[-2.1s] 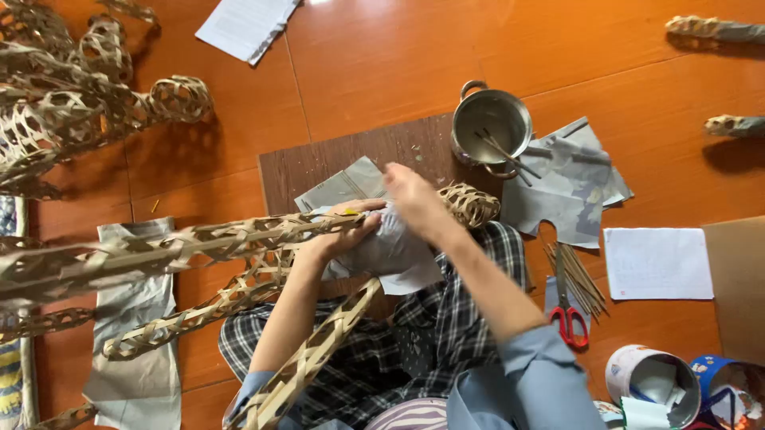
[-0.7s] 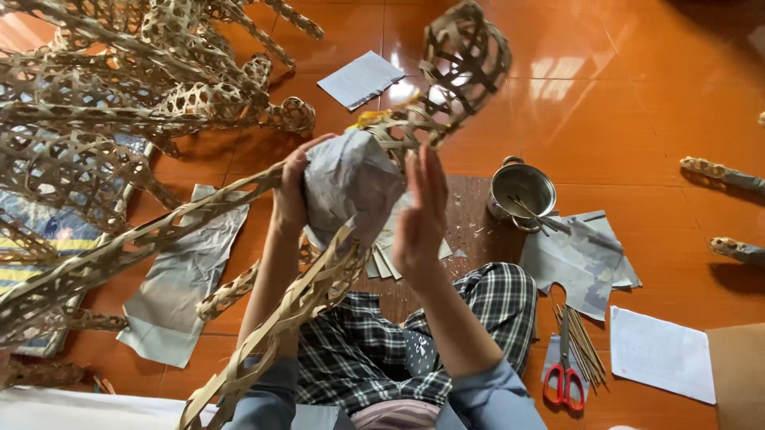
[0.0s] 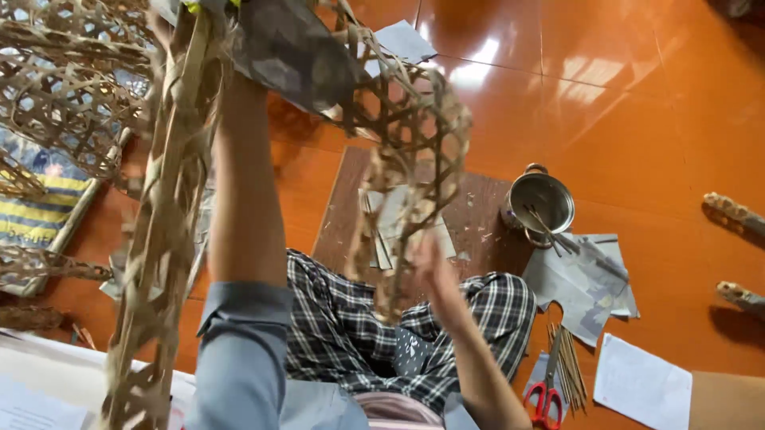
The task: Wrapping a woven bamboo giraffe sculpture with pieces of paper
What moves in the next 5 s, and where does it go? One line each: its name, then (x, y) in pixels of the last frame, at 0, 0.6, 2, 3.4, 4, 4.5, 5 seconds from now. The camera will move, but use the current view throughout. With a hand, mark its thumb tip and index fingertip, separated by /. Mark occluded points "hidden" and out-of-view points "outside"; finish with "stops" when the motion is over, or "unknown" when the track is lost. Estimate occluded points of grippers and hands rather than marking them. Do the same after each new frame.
woven bamboo giraffe sculpture: (317, 72) (386, 123) (378, 108) stops
pair of wooden glue sticks: (547, 231) (547, 231) (544, 211) (402, 261) (448, 205) (546, 210) (503, 225)
grey paper piece with plaid lines: (418, 229) (418, 229) (418, 229) (422, 218) (418, 219) (431, 213) (427, 222)
blue-grey paper wrapping: (287, 54) (364, 105) (357, 82) stops
left hand: outside (320, 153)/(336, 156) (390, 247)/(384, 246) (387, 242)/(390, 246) (386, 246)/(387, 249) (395, 236)/(382, 226) (391, 242)/(390, 244)
right hand: (441, 258)/(427, 221) (396, 192)/(384, 196) (548, 228)/(553, 224) (416, 304)/(416, 281) (453, 239)/(460, 225) (551, 229)/(549, 228) (508, 256)/(506, 251)

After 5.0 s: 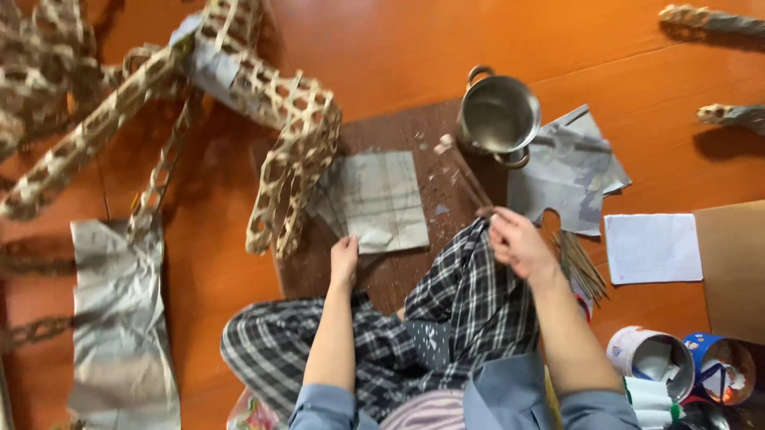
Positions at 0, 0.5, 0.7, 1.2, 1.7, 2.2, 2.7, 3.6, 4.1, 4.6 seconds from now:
pair of wooden glue sticks: (467, 176) (380, 192) (359, 197) (371, 217) (412, 265) (501, 134) (499, 146) stops
grey paper piece with plaid lines: (382, 201) (377, 201) (378, 201) (381, 211) (383, 210) (379, 210) (380, 206) (371, 208) (359, 206) (365, 204)
left hand: (354, 236)/(355, 236) (351, 237)/(356, 237) (351, 237)/(356, 237) (351, 240)/(354, 241) (353, 240)/(355, 240) (353, 240)/(347, 240) (354, 245)/(345, 223) (353, 248)/(346, 230) (356, 250)/(354, 230) (359, 254)/(350, 230)
right hand: (490, 218)/(484, 209) (388, 228)/(384, 219) (373, 223)/(369, 213) (404, 247)/(395, 228) (438, 302)/(428, 276) (508, 178)/(512, 171) (434, 204)/(422, 176) (400, 202)/(388, 193) (371, 189)/(355, 180) (392, 167)/(372, 157)

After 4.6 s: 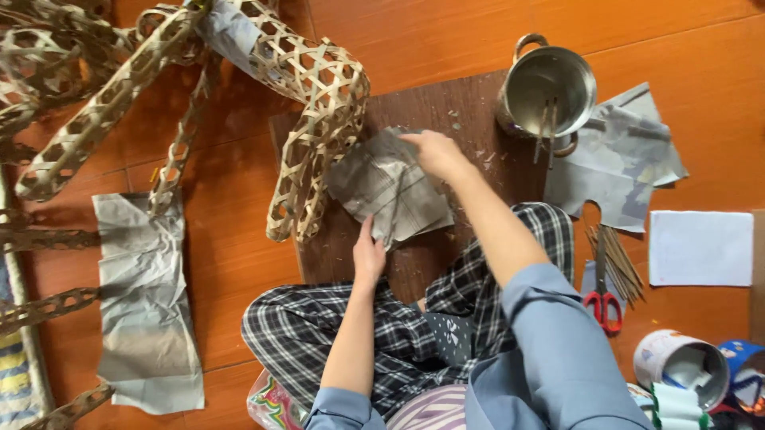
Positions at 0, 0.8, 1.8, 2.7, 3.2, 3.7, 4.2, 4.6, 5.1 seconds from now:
woven bamboo giraffe sculpture: (277, 57) (277, 57) (277, 57) (277, 57) (277, 57) (289, 91) (335, 133) stops
grey paper piece with plaid lines: (388, 189) (384, 190) (381, 192) (372, 183) (446, 183) (390, 339) (387, 318) (387, 247) (382, 225)
blue-grey paper wrapping: (229, 32) (229, 32) (229, 32) (229, 32) (229, 32) (230, 73) (282, 121) stops
large crumpled grey paper sheet: (147, 302) (147, 302) (147, 302) (147, 302) (147, 302) (147, 336) (177, 341) stops
left hand: (379, 240)/(371, 214) (382, 241)/(370, 219) (373, 241)/(367, 219) (367, 222)/(354, 211) (341, 212)/(340, 201) (337, 214)/(330, 198) (286, 238)/(346, 231) (335, 254)/(340, 229) (339, 206)/(339, 201)
right hand: (420, 149)/(399, 138) (448, 218)/(431, 202) (450, 183)/(450, 182) (395, 233)/(391, 226) (476, 176)/(468, 176) (479, 352)/(464, 353) (418, 243)/(406, 239) (413, 166)/(411, 163) (399, 144)/(402, 139)

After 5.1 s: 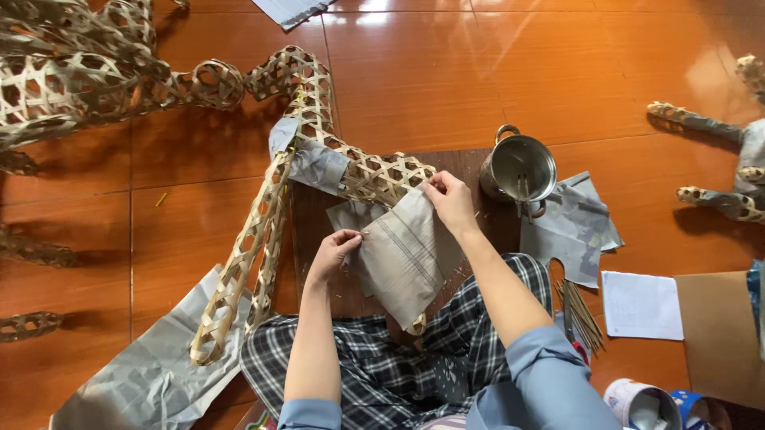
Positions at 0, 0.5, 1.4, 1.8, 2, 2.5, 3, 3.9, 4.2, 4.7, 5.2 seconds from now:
grey paper piece with plaid lines: (400, 257) (403, 250) (397, 249) (400, 240) (408, 231) (411, 230) (409, 228) (416, 235) (414, 235) (413, 232) (408, 237)
left hand: (361, 239)/(359, 235) (366, 234)/(364, 234) (370, 236)/(367, 236) (394, 227)/(389, 208) (411, 230)/(401, 212) (446, 247)/(419, 212) (435, 248)/(424, 234) (423, 239)/(425, 242) (418, 241)/(420, 242) (421, 252)/(416, 243) (428, 261)/(410, 249)
right hand: (425, 187)/(426, 184) (436, 184)/(438, 178) (407, 215)/(447, 202) (409, 211)/(438, 210) (424, 214)/(431, 219) (432, 210)/(419, 230) (430, 252)/(427, 246) (436, 240)/(434, 240) (426, 250)/(427, 241) (439, 220)/(434, 217) (420, 203)/(415, 202)

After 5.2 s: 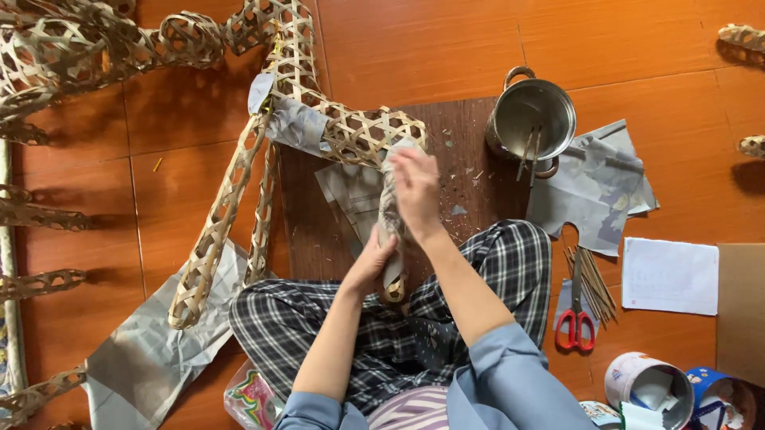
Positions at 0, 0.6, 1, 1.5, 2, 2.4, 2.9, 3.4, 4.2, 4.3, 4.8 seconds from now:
woven bamboo giraffe sculpture: (341, 134) (339, 134) (350, 54) (358, 56) stops
pair of wooden glue sticks: (530, 155) (530, 155) (530, 155) (543, 132) (519, 153) (431, 206) (364, 176) (415, 267) (408, 184) (393, 181) (411, 180)
grey paper piece with plaid lines: (392, 201) (397, 192) (428, 86) (435, 89) stops
grey paper piece with brown patch: (361, 195) (361, 195) (361, 195) (361, 195) (390, 199) (378, 197) stops
blue-grey paper wrapping: (294, 123) (292, 122) (305, 56) (312, 56) stops
left hand: (401, 229)/(391, 215) (393, 208)/(371, 186) (371, 229)/(366, 221) (365, 234)/(359, 237) (359, 234)/(356, 233) (358, 227)/(356, 225) (361, 231)/(366, 227) stops
right hand: (392, 167)/(389, 165) (399, 259)/(373, 265) (465, 155)/(459, 142) (550, 157)/(558, 154) (531, 188)/(521, 183) (473, 256)/(460, 240) (393, 224)/(384, 195) (436, 306)/(434, 283) (424, 233)/(425, 208) (415, 221)/(413, 195) (425, 227)/(411, 202)

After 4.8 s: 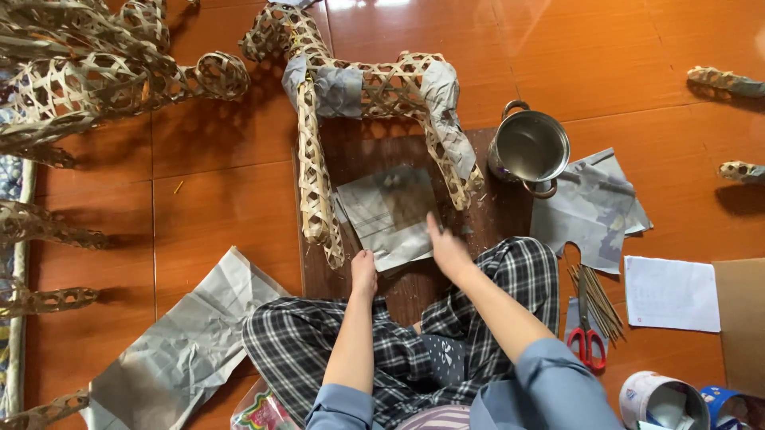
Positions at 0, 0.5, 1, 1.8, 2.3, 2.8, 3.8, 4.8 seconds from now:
woven bamboo giraffe sculpture: (373, 91) (373, 91) (373, 91) (373, 91) (373, 91) (373, 91) (386, 87) (351, 136)
pair of wooden glue sticks: (426, 201) (366, 223) (417, 196) (426, 247) (528, 174) (541, 176) stops
grey paper piece with plaid lines: (446, 117) (446, 117) (446, 117) (446, 117) (446, 117) (446, 117) (488, 132) (450, 125)
grey paper piece with brown patch: (390, 216) (391, 216) (390, 216) (410, 199) (410, 199) (408, 204) (480, 279) (399, 246)
blue-grey paper wrapping: (332, 91) (332, 91) (332, 91) (332, 91) (332, 91) (332, 91) (338, 80) (287, 162)
left hand: (370, 254)/(376, 252) (369, 249)/(375, 249) (370, 249)/(375, 247) (383, 239)/(370, 235) (385, 240)/(371, 237) (398, 231)/(392, 232) (395, 183)/(390, 180) (354, 270)/(337, 216)
right hand: (440, 245)/(426, 221) (404, 250)/(386, 230) (438, 235)/(427, 216) (446, 285)/(445, 275) (542, 203)/(544, 202) (402, 245)/(410, 226) (528, 284)/(526, 276) (353, 174)/(351, 167)

